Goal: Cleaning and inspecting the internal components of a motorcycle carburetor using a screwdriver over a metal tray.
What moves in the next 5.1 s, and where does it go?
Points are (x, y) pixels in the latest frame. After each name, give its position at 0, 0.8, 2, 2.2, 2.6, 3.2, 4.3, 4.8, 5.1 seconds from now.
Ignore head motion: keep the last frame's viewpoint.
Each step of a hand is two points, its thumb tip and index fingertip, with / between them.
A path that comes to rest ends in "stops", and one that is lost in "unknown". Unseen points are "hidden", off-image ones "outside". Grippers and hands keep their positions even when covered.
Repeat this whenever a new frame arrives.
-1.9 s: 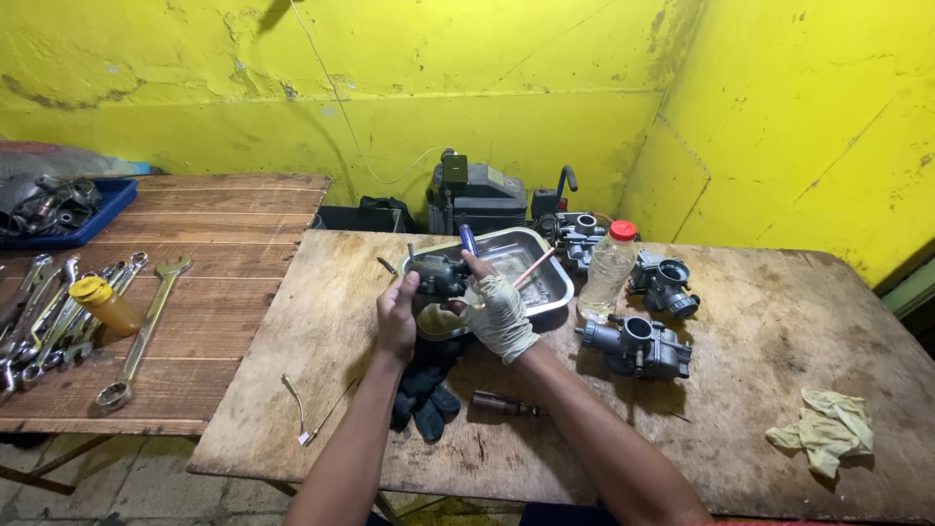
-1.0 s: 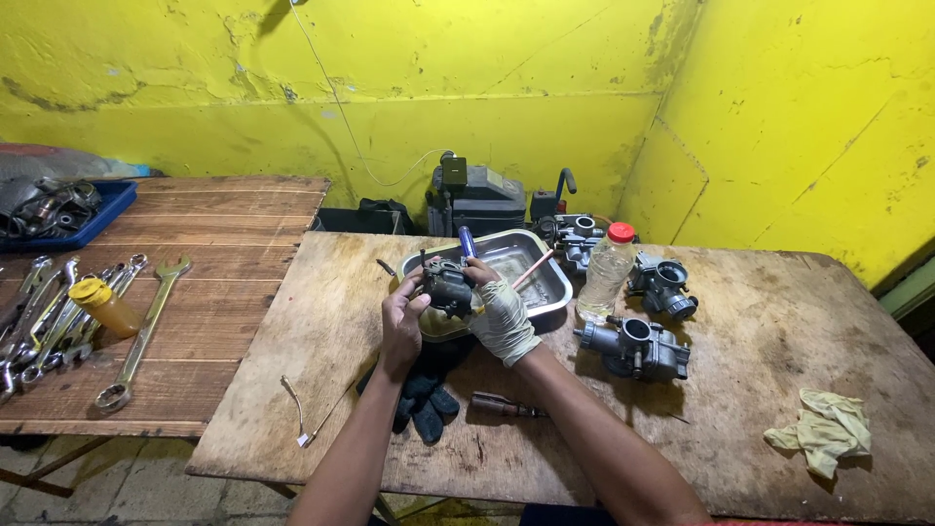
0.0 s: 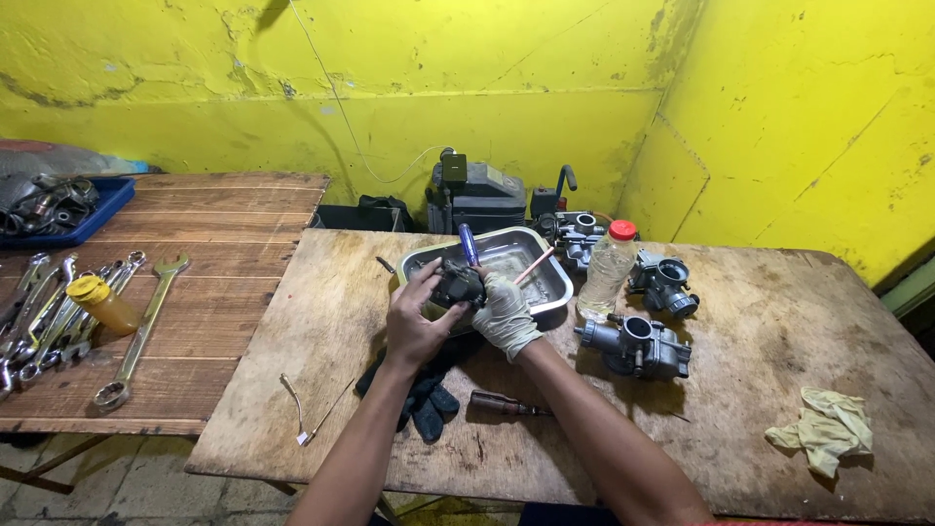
blue and red handled screwdriver: (470, 251) (471, 257) (482, 254) (481, 253) (484, 251) (483, 255) (539, 295) (537, 313) (531, 309)
left hand: (464, 307)/(446, 276) (461, 307)/(442, 276) (447, 304)/(454, 282) (447, 304)/(454, 283) (444, 306)/(452, 283) (443, 306)/(450, 282) (465, 314)/(452, 281) (473, 315)/(455, 282) (477, 313)/(456, 282)
right hand: (465, 304)/(468, 269) (462, 316)/(469, 297) (496, 298)/(481, 284) (490, 296)/(480, 280) (489, 292)/(475, 277) (477, 275)/(485, 248) (506, 297)/(509, 285) (500, 305)/(503, 296) (498, 304)/(498, 292)

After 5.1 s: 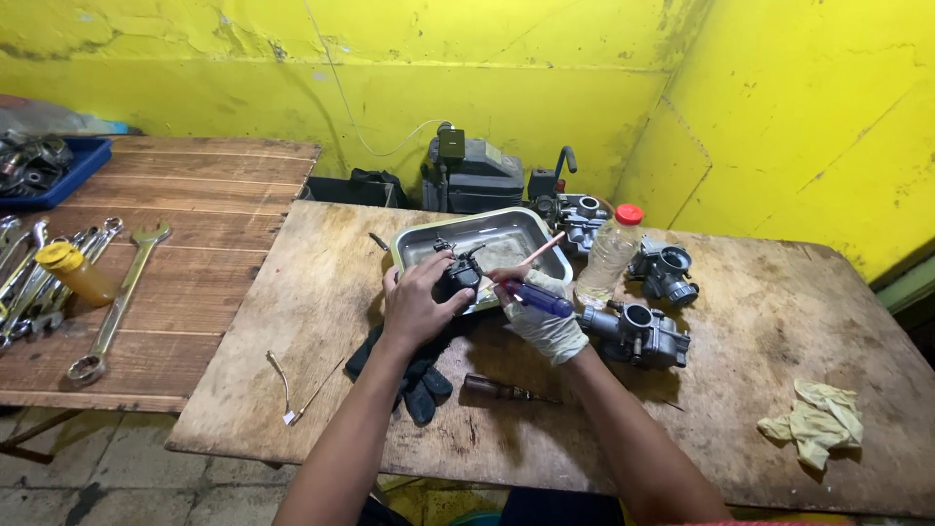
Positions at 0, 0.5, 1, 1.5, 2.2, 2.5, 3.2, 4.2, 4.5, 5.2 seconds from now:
blue and red handled screwdriver: (529, 294) (523, 291) (532, 289) (542, 286) (541, 279) (539, 282) (548, 248) (551, 266) stops
right hand: (495, 287)/(496, 275) (492, 287)/(491, 275) (494, 288)/(496, 276) (503, 288)/(501, 280) (502, 282)/(500, 273) (502, 285)/(501, 276) (513, 254)/(514, 253) (505, 278)/(523, 263) stops

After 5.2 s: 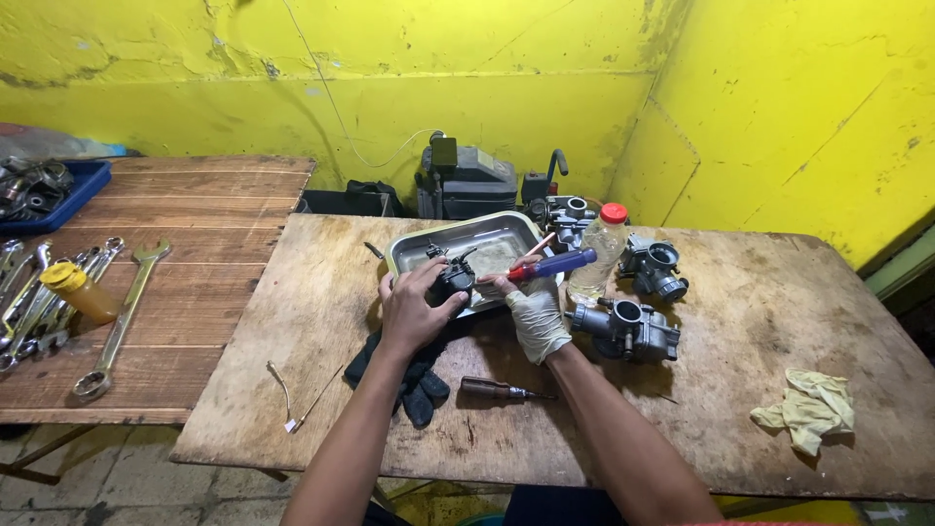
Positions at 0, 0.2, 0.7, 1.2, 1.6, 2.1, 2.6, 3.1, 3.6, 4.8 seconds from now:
blue and red handled screwdriver: (542, 266) (541, 266) (538, 267) (524, 274) (528, 271) (507, 285) (500, 289) (491, 292) (494, 282) (475, 315)
right hand: (496, 281)/(513, 266) (497, 279)/(513, 264) (493, 283)/(509, 269) (482, 285)/(498, 267) (485, 281)/(501, 266) (470, 291)/(482, 279) (464, 290)/(477, 280) (460, 286)/(472, 279) (459, 281)/(474, 274) (493, 297)/(477, 286)

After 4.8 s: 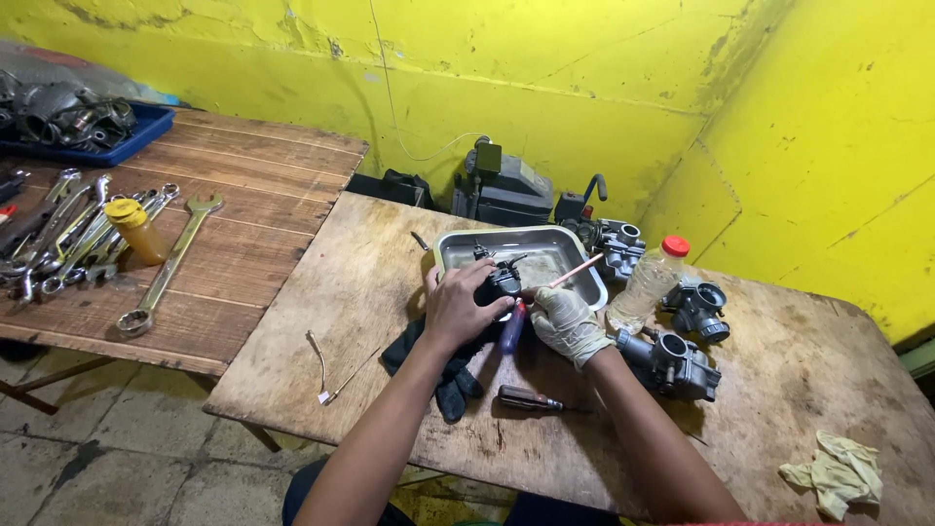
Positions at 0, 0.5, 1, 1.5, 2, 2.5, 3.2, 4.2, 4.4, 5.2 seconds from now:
blue and red handled screwdriver: (514, 321) (525, 314) (569, 326) (563, 341) (560, 344) (550, 350) stops
left hand: (511, 305)/(492, 272) (510, 305)/(493, 270) (513, 306)/(493, 271) (495, 294)/(493, 269) stops
right hand: (536, 307)/(521, 294) (507, 337)/(529, 302) (546, 313)/(544, 299) (542, 324)/(540, 312) (539, 326)/(539, 313) (531, 331)/(531, 317) stops

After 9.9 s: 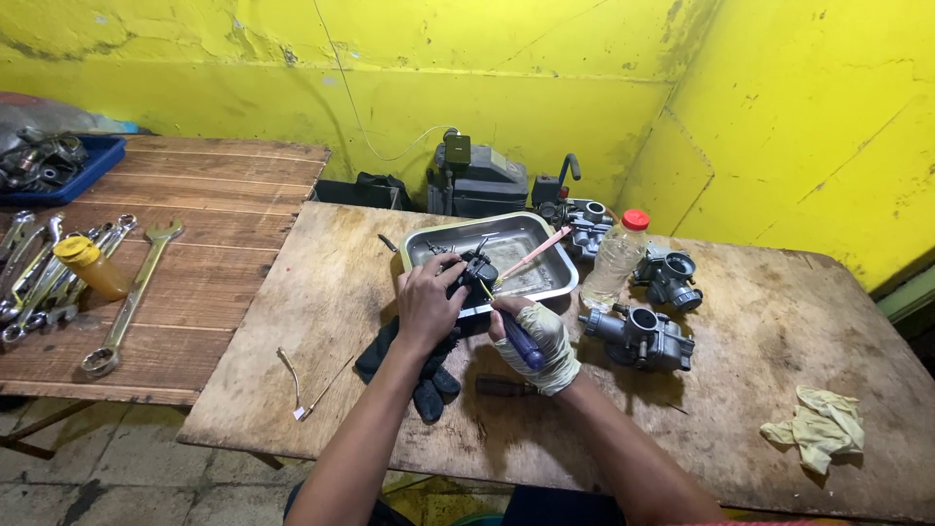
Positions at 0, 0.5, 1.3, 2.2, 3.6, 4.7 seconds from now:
blue and red handled screwdriver: (516, 335) (519, 335) (517, 335) (520, 334) (515, 334) (517, 288)
right hand: (494, 315)/(495, 303) (497, 314)/(497, 302) (496, 315)/(498, 303) (499, 312)/(500, 302) (493, 313)/(496, 301) (505, 282)/(511, 271)

